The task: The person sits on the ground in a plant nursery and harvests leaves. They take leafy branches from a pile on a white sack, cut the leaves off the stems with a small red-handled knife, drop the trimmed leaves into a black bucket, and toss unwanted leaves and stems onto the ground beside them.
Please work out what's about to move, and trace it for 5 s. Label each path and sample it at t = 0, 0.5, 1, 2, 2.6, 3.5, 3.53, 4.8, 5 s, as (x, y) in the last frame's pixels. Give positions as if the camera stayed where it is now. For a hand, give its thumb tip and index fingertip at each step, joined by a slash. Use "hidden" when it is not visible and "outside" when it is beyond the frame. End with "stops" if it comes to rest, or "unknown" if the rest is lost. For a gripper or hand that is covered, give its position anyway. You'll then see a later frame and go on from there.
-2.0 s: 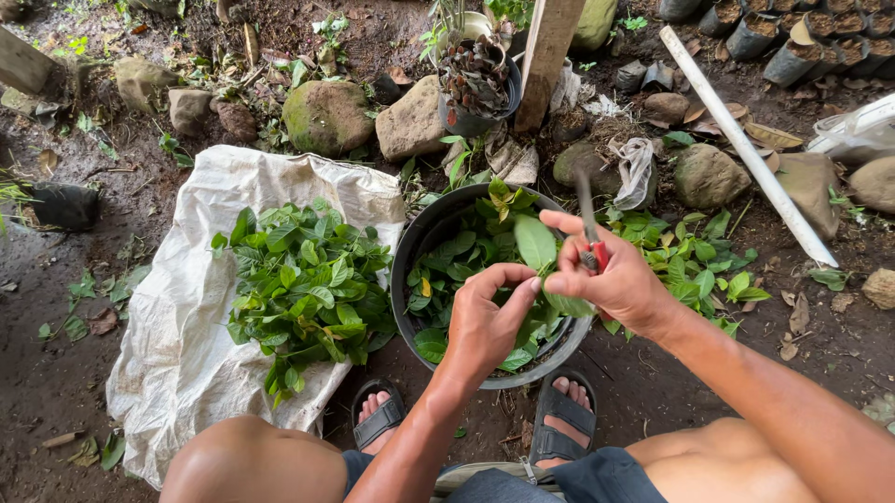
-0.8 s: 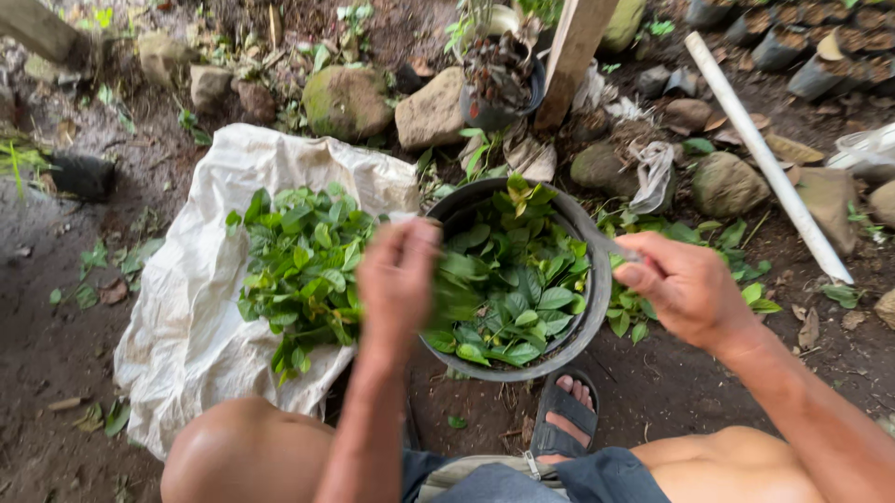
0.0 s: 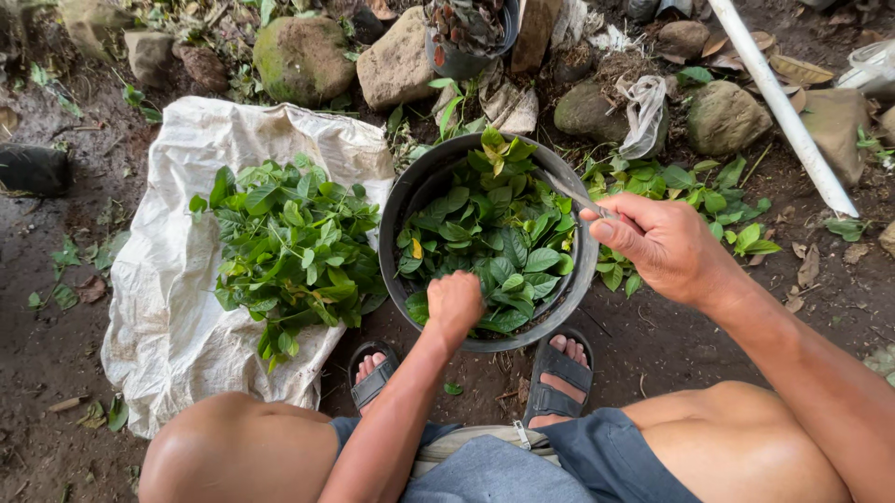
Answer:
small red-handled knife: (587, 204) (584, 217) (553, 242) (545, 275) (624, 231) (538, 256) (545, 248) (598, 213) (560, 236)
leafy green sprig: (501, 291) (508, 245) (481, 315) (517, 370) (454, 312) (453, 260) (454, 255) hidden hidden
leafy green sprig: hidden hidden hidden hidden hidden hidden hidden (491, 274) (489, 239)
left hand: (477, 281)/(473, 278) (461, 250)/(456, 243) (480, 262)/(485, 255) (518, 278)/(524, 271) (374, 216)/(393, 216) (317, 224)/(335, 212) (301, 228)/(321, 217) (468, 277)/(458, 275) (471, 257)/(464, 254)
right hand: (598, 230)/(591, 217) (587, 239)/(579, 226) (564, 270)/(555, 232) (542, 305)/(550, 250) (577, 255)/(579, 242) (507, 270)/(505, 276) (516, 258)/(515, 265) (570, 231)/(577, 201) (533, 262)/(529, 228)

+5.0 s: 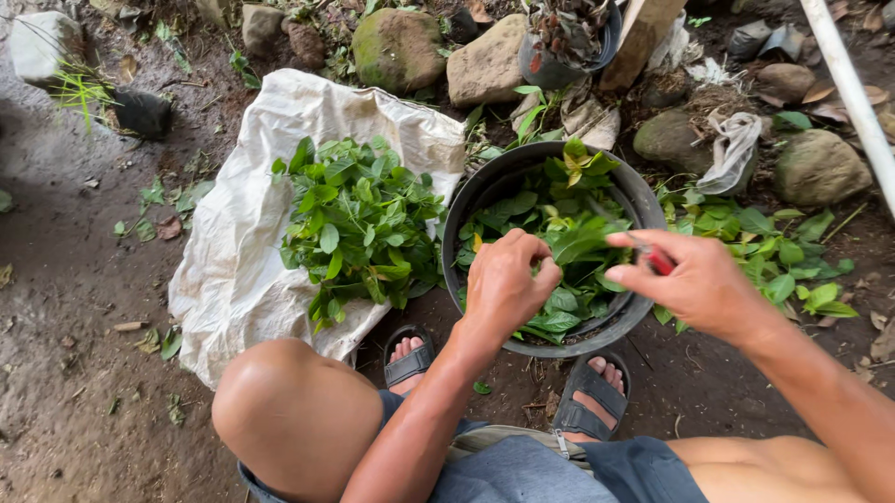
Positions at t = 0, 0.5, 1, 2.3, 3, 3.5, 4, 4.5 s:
small red-handled knife: (650, 254) (652, 239) (661, 238) (635, 243) (598, 261) (594, 259) (666, 246) (596, 260)
leafy green sprig: (576, 245) (597, 284) (587, 281) (585, 286) (598, 354) (584, 387) (535, 241) (538, 239)
left hand: (554, 260)/(547, 256) (573, 252)/(568, 239) (578, 237)/(589, 228) (588, 267)/(584, 261) (575, 261)/(584, 260) (570, 275)/(589, 276) (447, 189)/(463, 179) (451, 192)/(465, 176)
right hand: (618, 276)/(616, 241) (610, 254)/(614, 254) (621, 257)/(619, 226) (639, 267)/(632, 237) (588, 288)/(604, 239) (601, 268)/(606, 240) (630, 260)/(634, 241) (609, 278)/(606, 251)

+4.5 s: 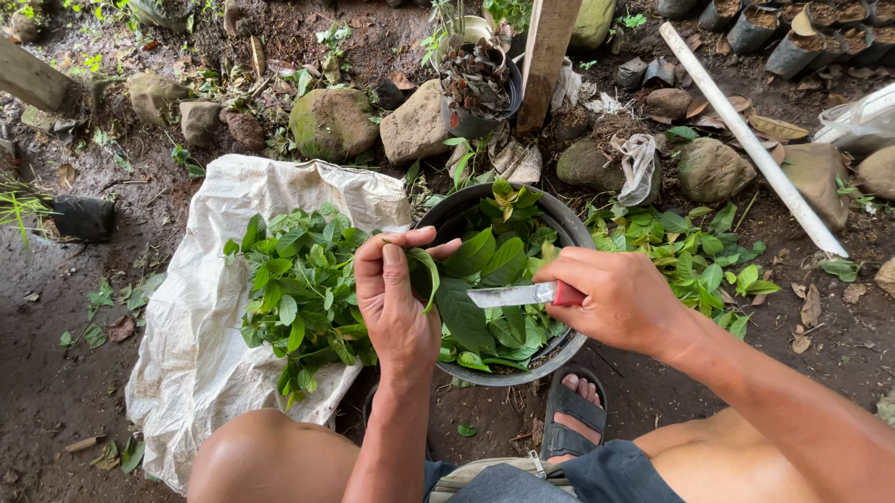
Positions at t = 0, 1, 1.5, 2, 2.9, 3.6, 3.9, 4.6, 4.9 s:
small red-handled knife: (537, 293) (720, 193) (668, 207) (596, 260) (577, 234) (535, 310) (573, 248) (551, 310) (512, 322)
leafy green sprig: (482, 282) (305, 263) hidden hidden hidden hidden hidden hidden hidden
long leafy green sprig: hidden (486, 317) (487, 322) (499, 312) (515, 369) (539, 413) (541, 421) (465, 312) (456, 316)
left hand: (389, 254)/(400, 238) (210, 259)/(172, 261) (429, 333)/(426, 341) (474, 293)/(480, 287) (507, 316)/(518, 317) (519, 316)/(522, 304) (502, 310)/(515, 314) (349, 250)/(352, 243) (338, 252)/(343, 246)
right hand: (552, 307)/(543, 283) (701, 220)/(705, 231) (637, 230)/(653, 206) (559, 282)/(550, 253) (578, 256)/(596, 259) (533, 339)/(546, 291) (570, 269)/(573, 256) (541, 331)/(545, 321) (516, 342)/(529, 328)

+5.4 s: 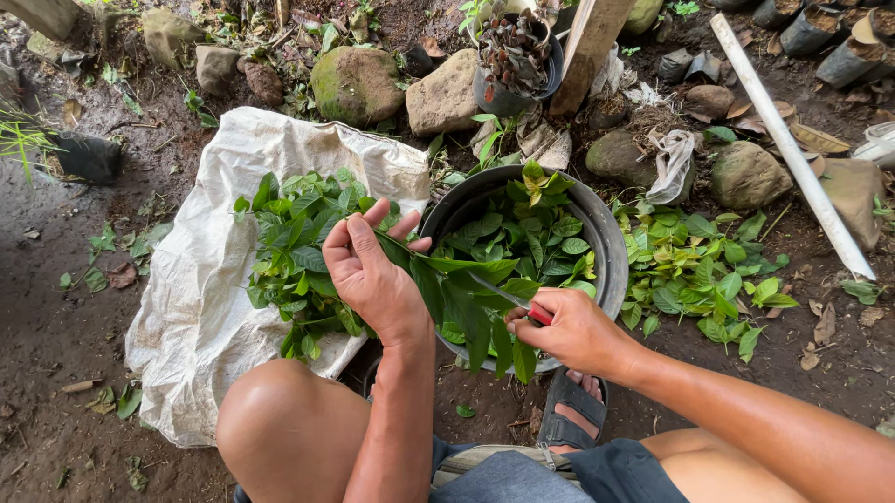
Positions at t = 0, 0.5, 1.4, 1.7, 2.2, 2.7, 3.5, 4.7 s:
small red-handled knife: (520, 303) (579, 262) (830, 210) (758, 213) (625, 252) (600, 261) (607, 243) (620, 242)
long leafy green sprig: (468, 296) (496, 266) (309, 265) hidden hidden hidden hidden hidden
broad-leaved green sprig: hidden hidden hidden (523, 259) (500, 178) (506, 218) (571, 332) (554, 346)
left hand: (353, 225)/(358, 219) (357, 223)/(365, 211) (544, 283)/(540, 283) (556, 259)/(545, 251) (510, 212)/(513, 215) (485, 219)/(478, 215) (545, 271)/(544, 266) (567, 287)/(564, 282)
right hand: (514, 327)/(517, 326) (554, 269)/(550, 268) (759, 212)/(772, 191) (703, 225)/(712, 201) (593, 265)/(594, 253) (565, 283)/(565, 276) (591, 275)/(585, 256) (634, 272)/(626, 249)

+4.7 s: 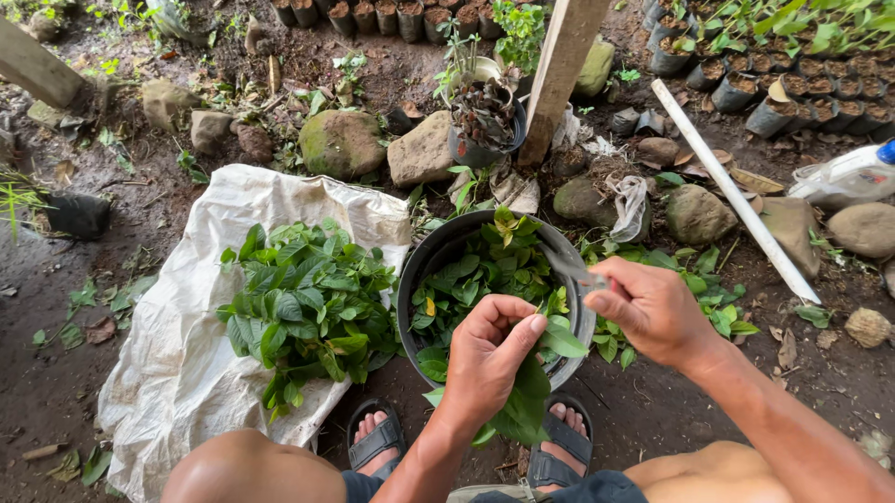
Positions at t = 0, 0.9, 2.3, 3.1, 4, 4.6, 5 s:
small red-handled knife: (582, 277) (577, 269) (554, 304) (711, 253) (555, 289) (596, 276) (575, 283)
broad-leaved green sprig: (531, 377) (512, 400) (477, 295) (289, 302) stops
leafy green sprig: hidden hidden hidden hidden (471, 244) (527, 289) (484, 269)
left hand: (538, 319)/(535, 315) (529, 323)/(537, 325) (373, 261)/(383, 256) (531, 303)/(530, 298) (474, 253)/(477, 257) (487, 267)/(488, 251) (434, 254)/(448, 243)
right hand: (594, 302)/(589, 284) (581, 294)/(584, 281) (539, 310)/(552, 314) (674, 258)/(686, 243) (543, 306)/(551, 302) (564, 286)/(565, 282) (565, 298)/(568, 285)

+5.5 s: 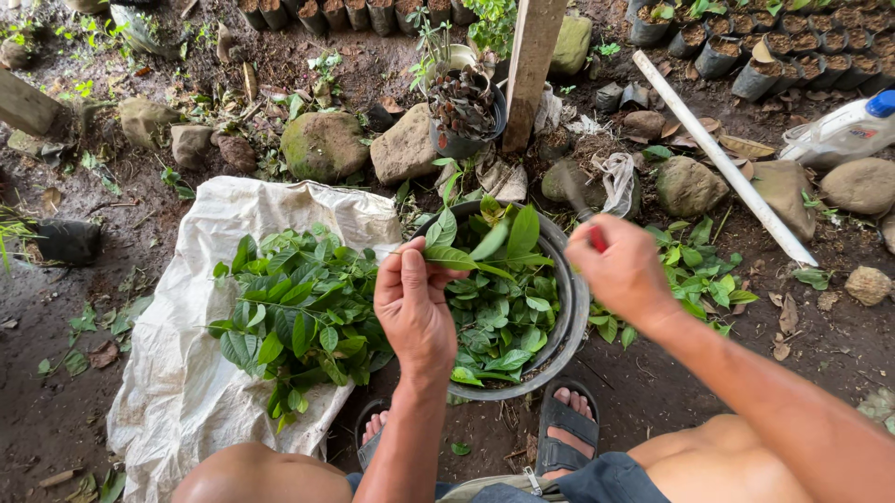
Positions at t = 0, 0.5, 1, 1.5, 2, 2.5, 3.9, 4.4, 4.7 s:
small red-handled knife: (587, 224) (596, 253) (547, 294) (558, 281) (545, 286) (645, 224) (618, 223) (598, 271) (589, 247)
leafy green sprig: (487, 246) (521, 316) (530, 370) (531, 329) (524, 330) (363, 305) hidden hidden hidden
leafy green sprig: hidden hidden hidden hidden hidden hidden (539, 289) (549, 322) (544, 320)
left hand: (410, 258)/(424, 243) (510, 278)/(516, 279) (534, 293)/(545, 297) (528, 285)/(532, 288) (525, 290)/(525, 289) (338, 251)/(324, 237) (534, 297)/(531, 285) (555, 300)/(549, 287) (547, 294)/(543, 280)
right hand: (577, 235)/(584, 251) (593, 278)/(591, 242) (551, 318)/(563, 283) (565, 302)/(573, 277) (554, 300)/(571, 284) (648, 242)/(638, 246) (583, 245)/(577, 250) (561, 281)/(558, 275) (602, 269)/(575, 254)

